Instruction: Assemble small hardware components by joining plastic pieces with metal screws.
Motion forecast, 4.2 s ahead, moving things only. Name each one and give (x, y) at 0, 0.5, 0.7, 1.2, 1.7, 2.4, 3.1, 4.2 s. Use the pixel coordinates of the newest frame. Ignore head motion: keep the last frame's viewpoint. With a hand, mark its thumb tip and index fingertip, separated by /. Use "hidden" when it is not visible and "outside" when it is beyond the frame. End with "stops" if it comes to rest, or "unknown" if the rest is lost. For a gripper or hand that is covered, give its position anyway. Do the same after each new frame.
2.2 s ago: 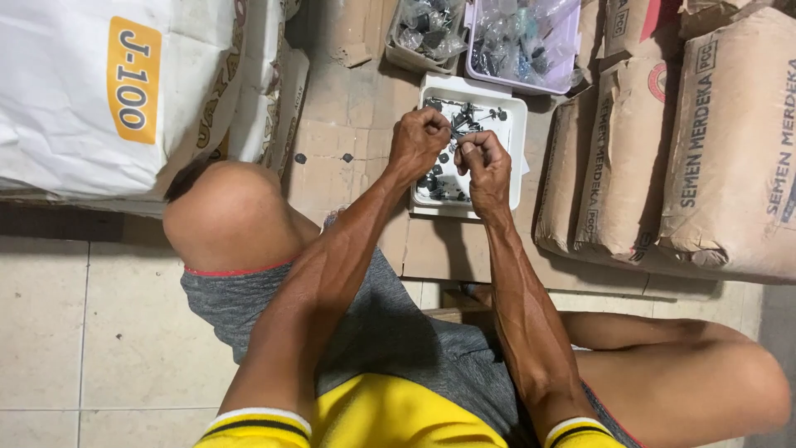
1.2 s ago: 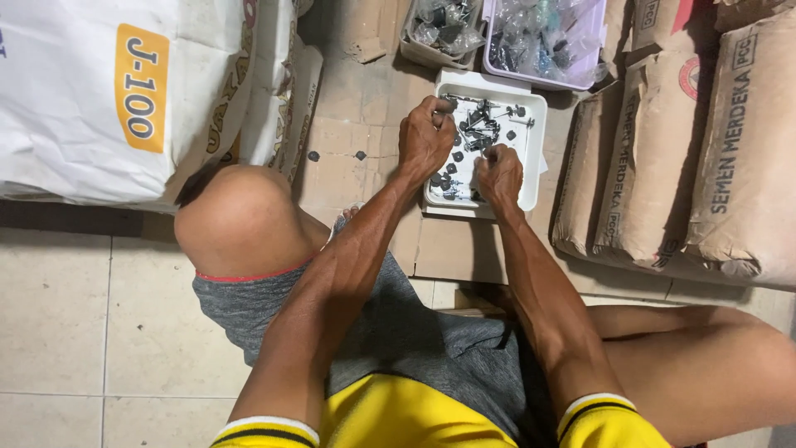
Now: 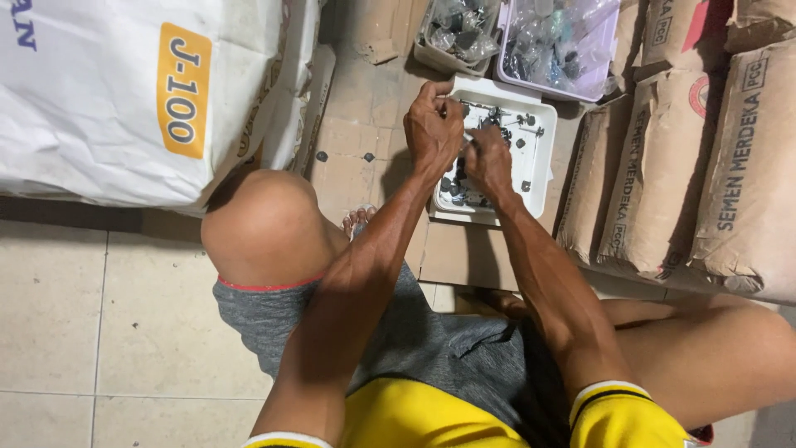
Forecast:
bunch of metal screws: (449, 106) (455, 108) (456, 106) (471, 127) (469, 117) (478, 125) (473, 137) (461, 121)
left hand: (449, 100)/(454, 90) (452, 105)/(457, 95) (457, 105)/(461, 93) (481, 131)/(486, 124) (467, 117)/(475, 117) (478, 131)/(485, 133) (475, 140)/(479, 143) (463, 126)/(469, 118)
right hand: (474, 141)/(466, 136) (472, 142)/(474, 139) (460, 152)/(463, 150) (476, 136)/(479, 135) (488, 139)/(493, 137) (479, 144)/(487, 123) (482, 147)/(482, 134) (508, 147)/(509, 149)

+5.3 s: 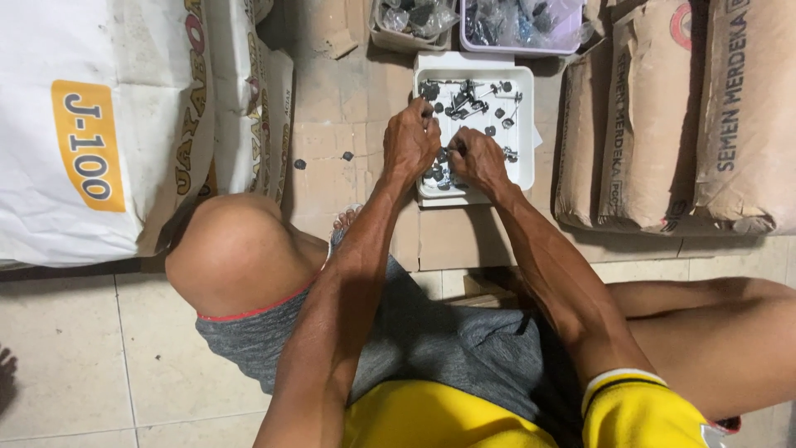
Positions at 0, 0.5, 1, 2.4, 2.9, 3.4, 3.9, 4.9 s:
bunch of metal screws: (429, 116) (440, 128) (437, 117) (428, 112) (428, 116) (505, 100) (513, 92) (475, 104)
black plastic washer: (453, 148) (453, 132) (462, 117) hidden hidden hidden hidden hidden
metal screw with black washer: hidden hidden hidden hidden hidden (519, 100) (535, 102) (499, 112)
left hand: (431, 121)/(433, 113) (446, 131)/(447, 132) (438, 120)/(441, 119) (433, 108)/(438, 104) (433, 109)/(437, 105) (517, 100)/(514, 99) (506, 93)/(505, 107) (472, 92)/(472, 96)
right hand: (454, 154)/(455, 149) (453, 137)/(450, 133) (474, 124)/(462, 119) (487, 133)/(482, 122) (478, 124)/(477, 121) (522, 99)/(528, 100) (538, 105)/(542, 94) (499, 122)/(504, 113)

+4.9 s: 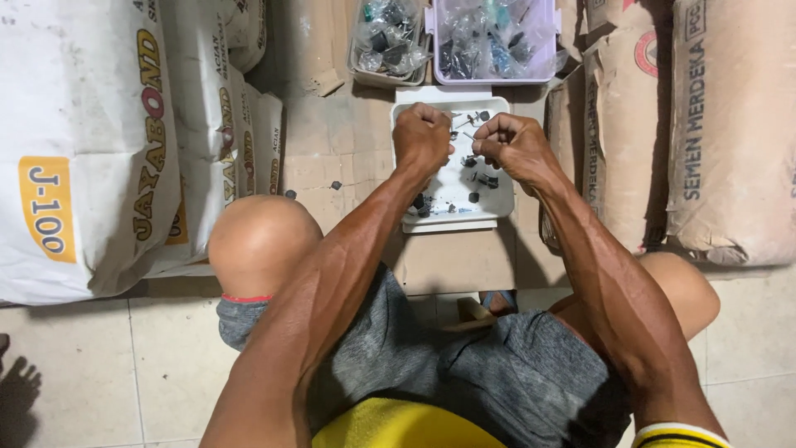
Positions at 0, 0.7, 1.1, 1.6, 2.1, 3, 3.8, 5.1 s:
bunch of metal screws: (449, 129) (458, 127) (465, 126) (489, 120) (488, 128) (457, 135) (463, 147) (464, 134)
metal screw with black washer: hidden (471, 157) (481, 121) (499, 122) (496, 130) hidden hidden hidden
left hand: (444, 119)/(447, 122) (462, 129)/(460, 129) (472, 124)/(475, 115) (500, 109)/(494, 112) (503, 122)/(492, 136) (458, 142)/(456, 126) (468, 152)/(459, 162) (469, 137)/(468, 120)
right hand: (473, 146)/(478, 137) (471, 182)/(471, 174) (482, 128)/(480, 128) (500, 123)/(503, 132) (493, 127)/(495, 134) (486, 149)/(483, 141) (484, 136)/(491, 128) (495, 144)/(500, 155)

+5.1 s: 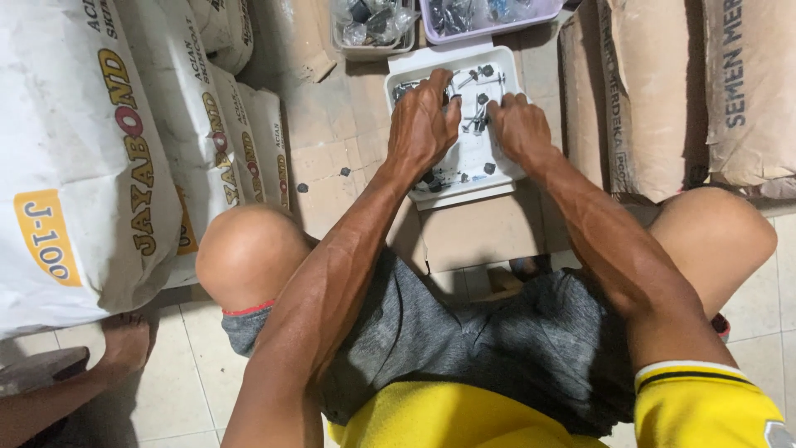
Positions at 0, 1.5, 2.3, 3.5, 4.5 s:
bunch of metal screws: (448, 97) (459, 99) (433, 91) (450, 96) (453, 94)
metal screw with black washer: hidden hidden (486, 106) (473, 76) (462, 85)
left hand: (453, 99)/(450, 80) (462, 100)/(461, 106) (439, 85)/(439, 78) (445, 94)/(444, 113) (464, 100)/(460, 99)
right hand: (492, 101)/(502, 112) (473, 96)/(476, 94) (499, 113)/(496, 107) (474, 80)/(471, 74) (461, 92)/(469, 80)

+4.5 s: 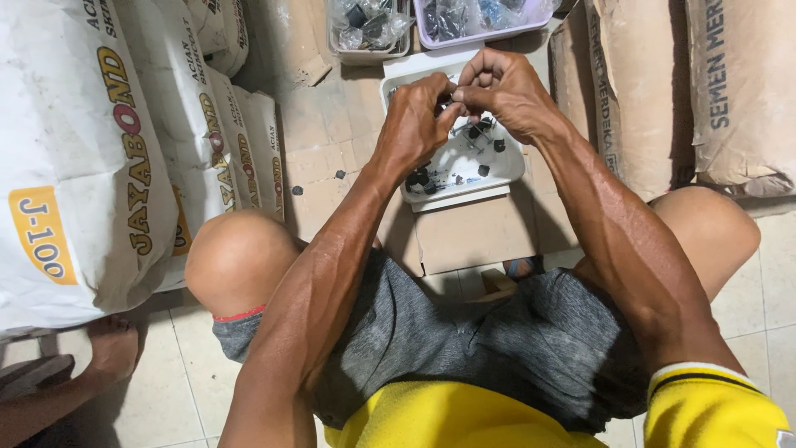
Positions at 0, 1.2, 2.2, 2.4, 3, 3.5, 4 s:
bunch of metal screws: (446, 98) (441, 104) (442, 93) (450, 94) (444, 102) (414, 96) (414, 101)
black plastic washer: hidden (460, 136) (456, 91) (463, 88) (452, 102) hidden hidden
left hand: (457, 104)/(453, 102) (446, 111)/(443, 101) (444, 96)/(446, 98) (446, 101)/(453, 108) (439, 104)/(444, 111) (416, 92)/(415, 98) (411, 103)/(406, 106)
right hand: (455, 96)/(463, 85) (466, 139)/(463, 138) (460, 92)/(460, 92) (471, 89)/(467, 77) (455, 107)/(457, 100) (480, 149)/(474, 138) (436, 159)/(428, 157)

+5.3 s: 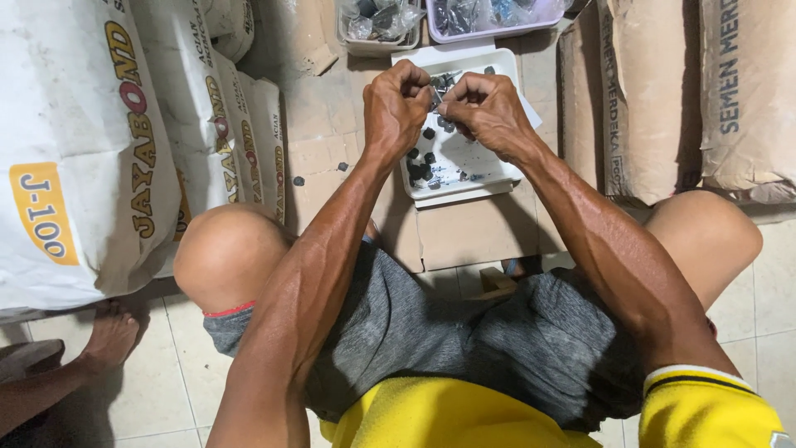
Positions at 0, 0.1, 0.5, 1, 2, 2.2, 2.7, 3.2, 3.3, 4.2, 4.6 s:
bunch of metal screws: (425, 90) (427, 92) (433, 94) (415, 92) (422, 104) (423, 106) (435, 115) (444, 107) (441, 102) stops
black plastic washer: (440, 107) (440, 107) (444, 100) (469, 124) hidden hidden hidden hidden hidden hidden hidden
black plastic washer: hidden hidden hidden hidden (431, 158) (432, 155) (447, 143) (481, 100) (482, 97) (460, 105) (449, 113)
left hand: (425, 89)/(426, 94) (422, 93)/(429, 95) (425, 96)/(435, 97) (415, 90)/(419, 82) (426, 103)/(423, 109) (428, 109)/(425, 105) (435, 125)/(440, 116) (444, 109)/(448, 116) (439, 106)/(445, 111) (433, 117)/(438, 119) (429, 118)/(439, 118)
right hand: (439, 106)/(449, 112) (441, 106)/(446, 109) (444, 102)/(439, 76) (465, 130)/(465, 123) (439, 166)/(441, 165) (437, 164)/(441, 158) (448, 147)/(448, 145) (479, 101)/(483, 96) (486, 96)/(484, 99) (463, 108)/(463, 108) (446, 122)/(442, 109)

